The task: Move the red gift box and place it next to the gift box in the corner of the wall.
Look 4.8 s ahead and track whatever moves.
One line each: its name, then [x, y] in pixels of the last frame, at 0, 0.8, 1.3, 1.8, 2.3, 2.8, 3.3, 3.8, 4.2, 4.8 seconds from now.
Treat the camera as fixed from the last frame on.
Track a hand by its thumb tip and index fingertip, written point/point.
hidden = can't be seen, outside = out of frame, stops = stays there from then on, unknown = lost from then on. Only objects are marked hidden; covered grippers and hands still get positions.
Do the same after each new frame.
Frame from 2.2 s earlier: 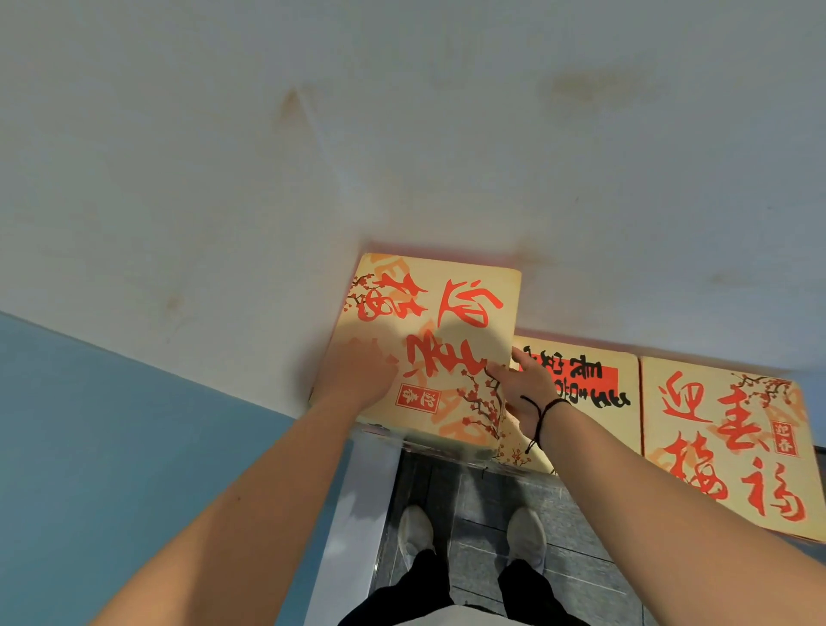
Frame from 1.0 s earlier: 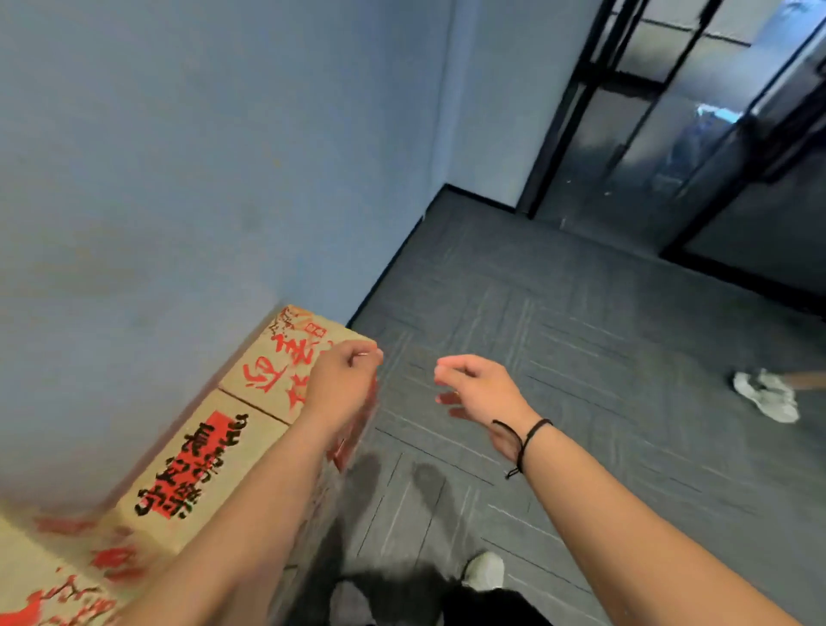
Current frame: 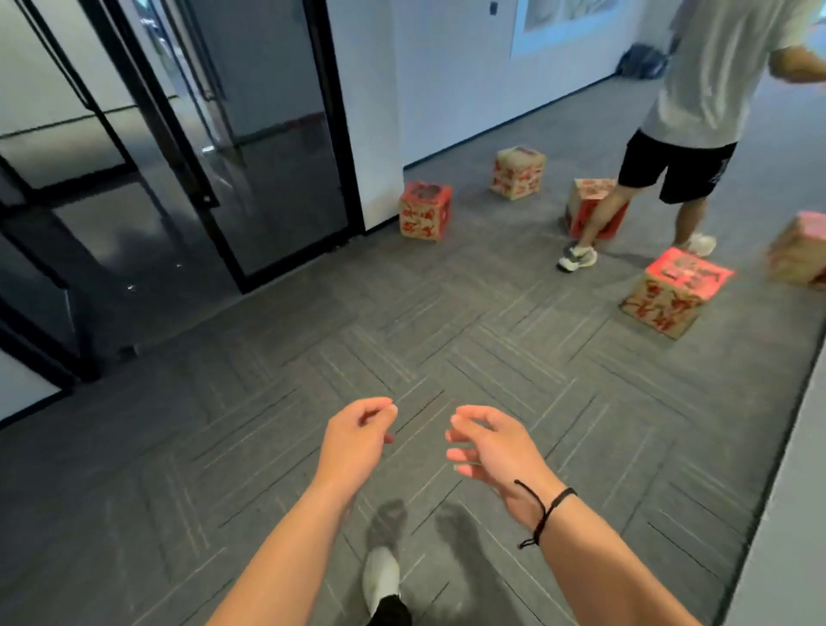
red gift box with four black characters: [675, 292] [675, 292] [675, 292] [675, 292] [675, 292] [675, 292] [675, 292] [681, 295] [711, 258] outside
left hand: [391, 407]/[396, 403] [512, 227]/[516, 227] [621, 176]/[624, 178] [691, 159]/[691, 162] [732, 142]/[735, 141] [754, 152]/[757, 151] [709, 210]/[711, 216] [685, 247]/[677, 261] [713, 212]/[709, 220] outside
right hand: [452, 420]/[453, 416] [565, 248]/[569, 251] [677, 190]/[678, 198] [746, 176]/[748, 183] [784, 160]/[787, 167] [795, 186]/[797, 194] [746, 252]/[749, 262] [720, 277]/[718, 279] [755, 241]/[754, 242] outside

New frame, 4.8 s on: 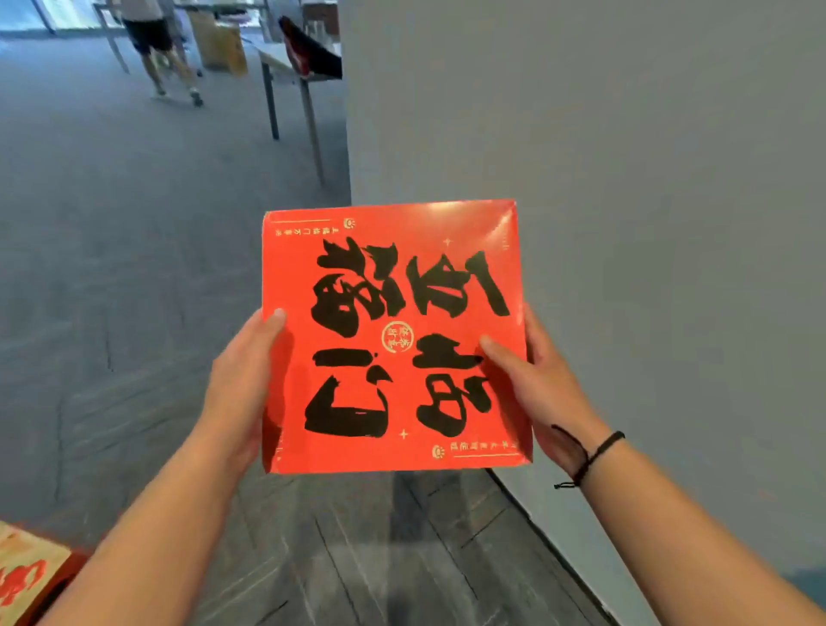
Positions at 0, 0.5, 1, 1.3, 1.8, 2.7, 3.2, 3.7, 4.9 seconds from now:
red gift box with four black characters: [396, 337] outside hidden hidden hidden hidden hidden hidden hidden

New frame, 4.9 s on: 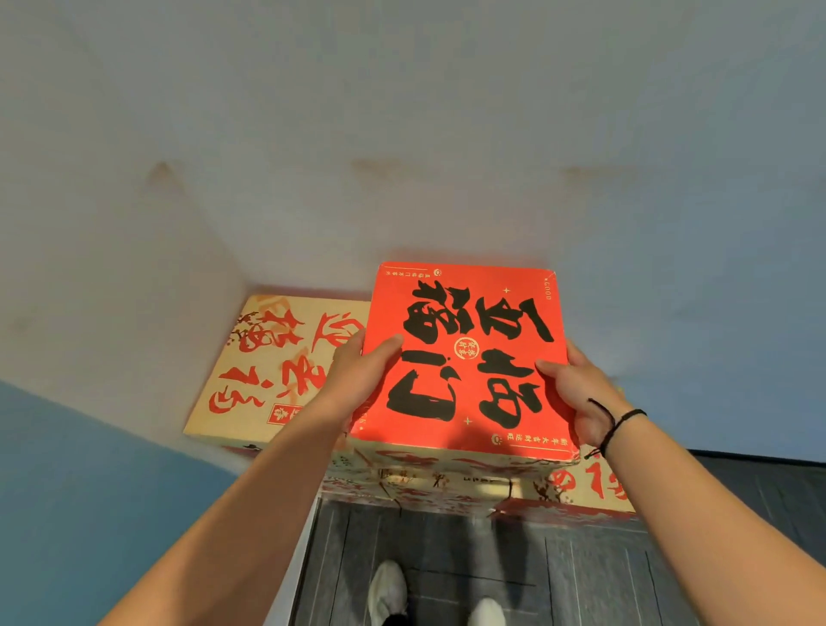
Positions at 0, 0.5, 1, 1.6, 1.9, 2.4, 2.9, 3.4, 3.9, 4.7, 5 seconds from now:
red gift box with four black characters: [467, 361] [462, 376] [462, 380] [460, 388] [458, 384] [457, 386] [455, 386] [457, 390] [453, 393] [452, 375] [452, 375]
left hand: [399, 334]/[399, 333] [402, 343]/[391, 357] [401, 357]/[394, 375] [409, 364]/[397, 374] [396, 352]/[395, 371] [398, 351]/[398, 374] [409, 382]/[394, 392] [410, 396]/[383, 384] [407, 400]/[375, 383] [711, 507]/[696, 489] outside
right hand: [540, 364]/[533, 338] [526, 371]/[520, 349] [525, 381]/[520, 360] [519, 382]/[530, 386] [523, 379]/[516, 384] [523, 383]/[519, 387] [519, 383]/[518, 388] [521, 389]/[520, 390] [502, 412]/[525, 390] outside/[824, 621] unknown

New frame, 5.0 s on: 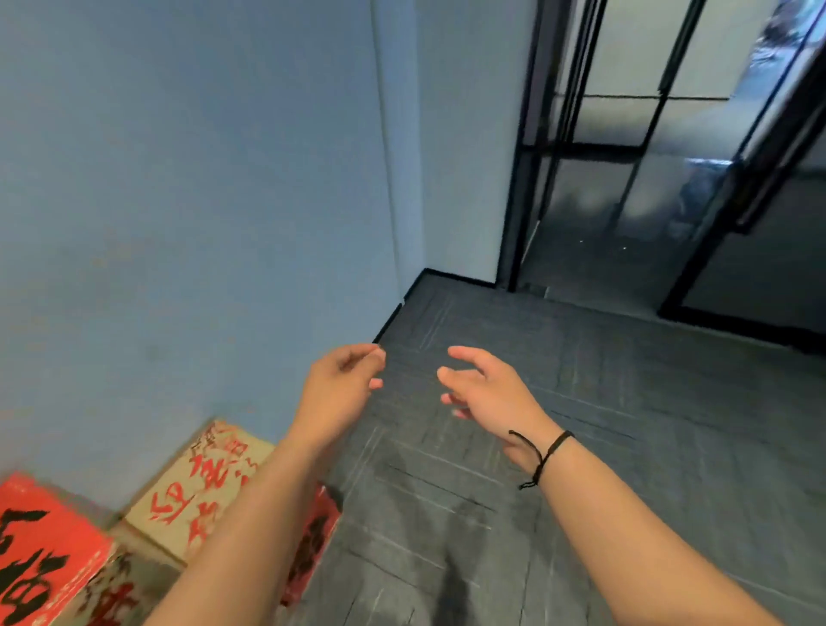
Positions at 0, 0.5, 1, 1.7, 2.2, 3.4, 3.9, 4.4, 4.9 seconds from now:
left hand: [378, 357]/[384, 358] outside outside outside outside outside outside outside outside
right hand: [440, 368]/[447, 350] outside outside outside outside outside outside outside outside

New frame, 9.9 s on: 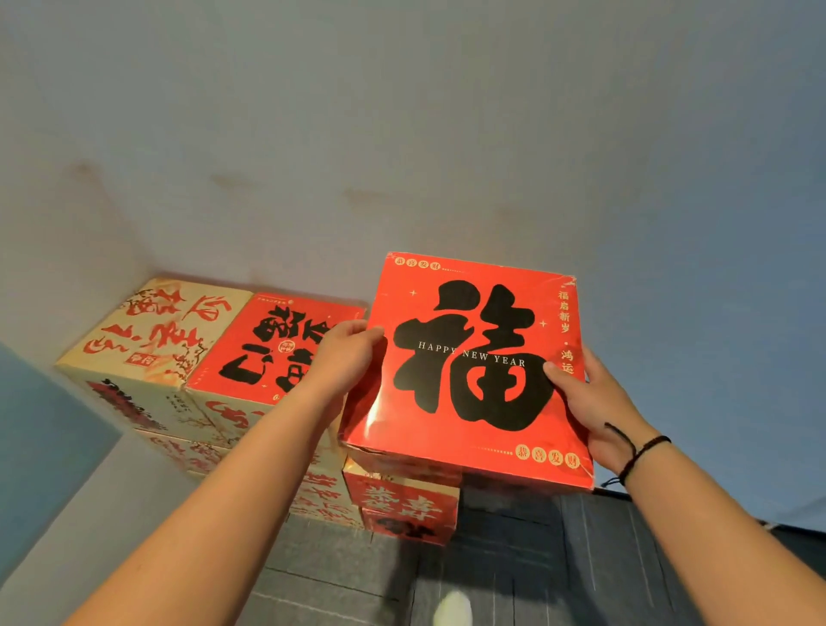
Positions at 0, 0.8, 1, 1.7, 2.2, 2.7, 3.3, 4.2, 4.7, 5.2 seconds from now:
red gift box with large 福 character: [472, 367] [420, 348] [415, 354] [415, 363] [413, 364] [413, 367] stops
left hand: [379, 330]/[380, 339] [361, 326]/[356, 334] [359, 328]/[352, 340] [363, 339]/[358, 341] [366, 348]/[354, 354] [366, 349]/[351, 357] [362, 359]/[349, 372] [361, 372]/[348, 347] [356, 366]/[345, 346] [354, 367]/[349, 343]
right hand: [546, 355]/[549, 337] [472, 349]/[471, 342] [466, 352]/[461, 345] [459, 359]/[472, 363] [458, 364]/[475, 366] [460, 364]/[470, 367] [457, 368]/[471, 371] [458, 373]/[478, 383] [454, 366]/[465, 384] [456, 369]/[469, 385]

